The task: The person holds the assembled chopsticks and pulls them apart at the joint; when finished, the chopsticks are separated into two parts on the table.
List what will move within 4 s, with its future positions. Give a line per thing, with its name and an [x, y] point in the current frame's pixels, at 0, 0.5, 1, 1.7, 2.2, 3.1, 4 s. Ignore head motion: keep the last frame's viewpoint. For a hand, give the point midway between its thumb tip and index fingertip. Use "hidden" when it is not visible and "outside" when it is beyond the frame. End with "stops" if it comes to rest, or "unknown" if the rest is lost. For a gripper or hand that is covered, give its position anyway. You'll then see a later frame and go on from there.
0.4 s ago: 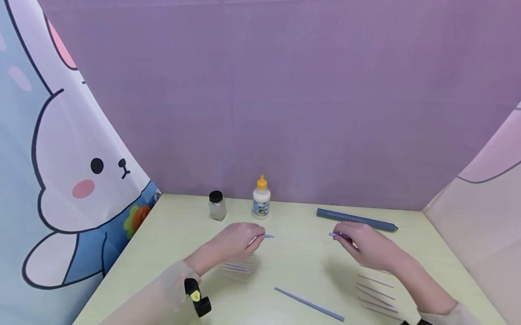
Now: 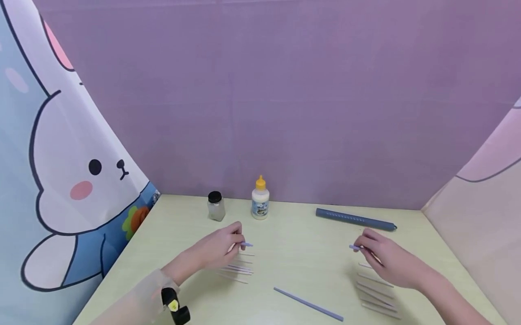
thin purple chopstick half: [244, 244] [236, 260] [231, 283] stops
thick purple chopstick half: [359, 249] [369, 281] [371, 309] [371, 313] [376, 316] stops
thin purple chopstick half: [290, 295] [290, 295] [290, 295] [290, 295] [290, 295] [291, 292] [291, 244]
thick purple chopstick half: [326, 311] [326, 311] [326, 311] [326, 311] [326, 311] [317, 301] [310, 242]
left hand: [240, 248] [233, 263] [231, 286] [228, 287] [251, 277] [285, 291] [287, 248]
right hand: [356, 252] [363, 285] [367, 312] [369, 317] [341, 291] [306, 298] [303, 247]

